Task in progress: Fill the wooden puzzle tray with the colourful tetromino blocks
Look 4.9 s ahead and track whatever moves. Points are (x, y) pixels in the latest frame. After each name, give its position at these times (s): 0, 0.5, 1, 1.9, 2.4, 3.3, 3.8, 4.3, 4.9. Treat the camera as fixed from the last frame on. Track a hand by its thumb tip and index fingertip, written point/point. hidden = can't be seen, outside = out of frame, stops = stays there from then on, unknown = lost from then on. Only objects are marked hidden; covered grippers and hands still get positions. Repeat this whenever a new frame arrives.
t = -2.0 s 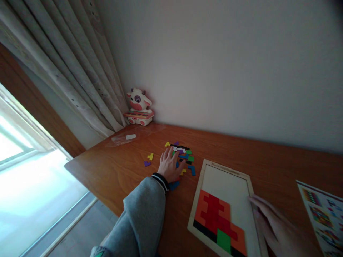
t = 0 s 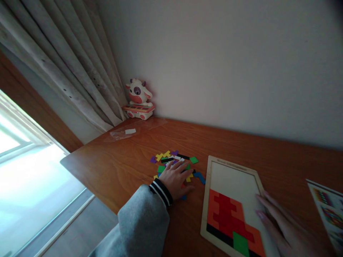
black bar block: (192, 171) (192, 171) (192, 171) (192, 171) (194, 174) (205, 176) (262, 214) (275, 211) (277, 213)
left hand: (195, 188)/(194, 170) (203, 183)/(204, 181) (203, 178)/(205, 176) (181, 164)/(179, 158) (188, 176)/(190, 171) (186, 174)/(195, 170) (243, 216)/(245, 209) (166, 162)/(169, 156) (164, 162)/(168, 157)
right hand: (262, 216)/(256, 196) (261, 212)/(254, 197) (263, 211)/(255, 197) (261, 215)/(251, 201) (258, 215)/(250, 200) (263, 212)/(251, 200) (248, 214)/(240, 212) (275, 212)/(270, 196) (275, 209)/(268, 197)

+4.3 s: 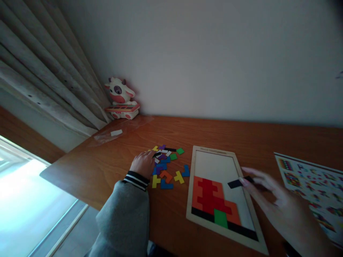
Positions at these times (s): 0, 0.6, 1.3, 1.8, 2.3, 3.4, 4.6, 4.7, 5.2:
black bar block: (238, 183) (239, 184) (228, 188) (238, 194) (233, 191) (160, 159) (147, 161) (147, 161) (143, 161)
black bar block: (157, 154) (153, 154) (222, 181) (239, 188) (231, 188) (161, 157) (147, 160) (148, 160) (144, 160)
green square block: (180, 151) (180, 151) (180, 151) (180, 151) (180, 151) (181, 151) (177, 155) (177, 156) (162, 156)
green square block: (173, 156) (173, 156) (173, 156) (173, 156) (173, 156) (173, 156) (173, 158) (173, 158) (159, 157)
left hand: (153, 158)/(157, 152) (151, 158)/(156, 152) (218, 189)/(219, 181) (229, 196)/(230, 187) (235, 205)/(232, 186) (159, 162)/(160, 161) (145, 165)/(147, 163) (145, 165)/(147, 163) (142, 164)/(142, 164)
right hand: (245, 184)/(243, 172) (244, 181)/(241, 173) (231, 182)/(223, 172) (244, 186)/(237, 183) (235, 188)/(230, 184) (182, 154)/(178, 150) (174, 162)/(174, 155) (174, 163)/(175, 156) (157, 162)/(157, 157)

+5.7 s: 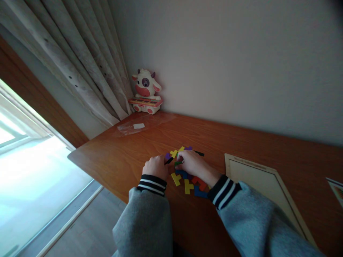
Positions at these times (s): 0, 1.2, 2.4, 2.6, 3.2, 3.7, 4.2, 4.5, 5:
black bar block: (169, 161) (177, 157) (251, 183) (251, 185) (252, 186) (252, 186) (252, 187) (252, 187) (256, 189)
black bar block: (169, 160) (177, 155) (252, 182) (252, 183) (253, 185) (252, 185) (253, 185) (253, 185) (256, 188)
green square block: (178, 163) (189, 155) (312, 237) (314, 245) (315, 227) (312, 232) (294, 215) (293, 218) (300, 227)
green square block: (178, 164) (188, 156) (304, 237) (307, 245) (299, 230) (299, 236) (301, 241) stops
green square block: (177, 166) (188, 157) (300, 245) outside stops
left hand: (166, 165)/(166, 165) (178, 161)/(179, 151) (248, 191)/(252, 191) (250, 192)/(252, 192) (250, 194)/(253, 194) (249, 194)/(253, 195) (250, 195)/(253, 195) stops
right hand: (177, 168)/(178, 165) (187, 160)/(190, 158) (301, 240)/(308, 242) (302, 247)/(306, 246) (300, 227)/(291, 226) (300, 231)/(289, 228) (295, 217)/(281, 210) (287, 217)/(281, 211) (294, 215)/(285, 211)

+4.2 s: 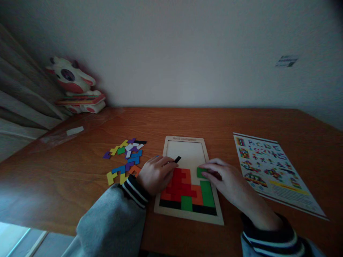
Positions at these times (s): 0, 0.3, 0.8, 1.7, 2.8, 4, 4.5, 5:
black bar block: (176, 161) (177, 160) (178, 161) (187, 170) (201, 160) (204, 159) (206, 158) (203, 160)
black bar block: (177, 159) (177, 159) (179, 161) (187, 168) (200, 159) (203, 158) (205, 157) (201, 158)
green square block: (202, 172) (202, 174) (205, 179) stops
left hand: (173, 169)/(178, 167) (173, 169)/(178, 167) (173, 168)/(177, 168) (184, 173)/(188, 169) (138, 163)/(132, 158) (142, 163)/(141, 161) (139, 166)/(142, 163) (135, 167)/(137, 164)
right hand: (204, 173)/(198, 170) (200, 175)/(198, 171) (203, 172)/(200, 170) (196, 168)/(191, 167) (206, 166)/(206, 162) (210, 166)/(209, 162) (212, 164)/(210, 160) (208, 165)/(207, 161)

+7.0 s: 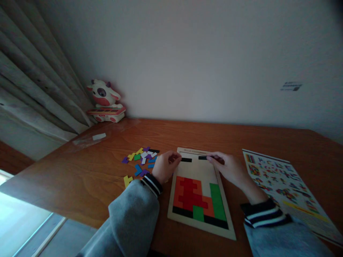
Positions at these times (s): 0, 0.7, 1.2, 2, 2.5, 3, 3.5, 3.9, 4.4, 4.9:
green square block: (137, 157) (137, 157) (137, 157) hidden hidden (177, 162) (192, 168) (195, 159) stops
left hand: (180, 158)/(181, 159) (193, 169)/(194, 164) (192, 170)/(189, 159) (139, 161)/(142, 160) (137, 158)/(142, 154) (182, 162)/(182, 162) (190, 168)/(193, 169) (185, 168)/(190, 166) stops
right hand: (209, 158)/(206, 158) (203, 165)/(199, 163) (201, 166)/(200, 160) (205, 161)/(204, 160) (206, 160)/(205, 159) (199, 166)/(195, 164) (197, 172)/(191, 166) (197, 167)/(194, 157) stops

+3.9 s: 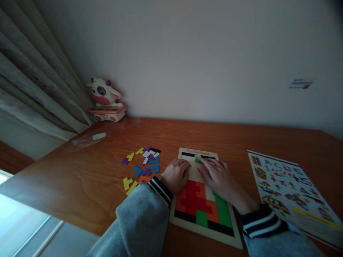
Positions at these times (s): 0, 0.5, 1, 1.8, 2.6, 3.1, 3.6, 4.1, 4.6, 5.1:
blue L-shaped block: (154, 168) (154, 168) (154, 168) (154, 168) (154, 168) (156, 168) (169, 172) (187, 176) (207, 187) (211, 189)
left hand: (187, 169)/(193, 168) (189, 170)/(194, 170) (189, 170)/(194, 170) (185, 170)/(192, 168) (153, 173)/(151, 167) (160, 170)/(157, 168) (153, 164)/(156, 156) (185, 180)/(185, 177) (201, 197)/(207, 200) (209, 213)/(213, 201)
right hand: (200, 169)/(197, 158) (201, 167)/(196, 159) (202, 169)/(199, 158) (219, 172)/(213, 163) (221, 183)/(217, 174) (219, 183)/(214, 177) (229, 180)/(221, 172) (209, 188)/(203, 178) (208, 184)/(206, 176) (212, 186)/(208, 181)

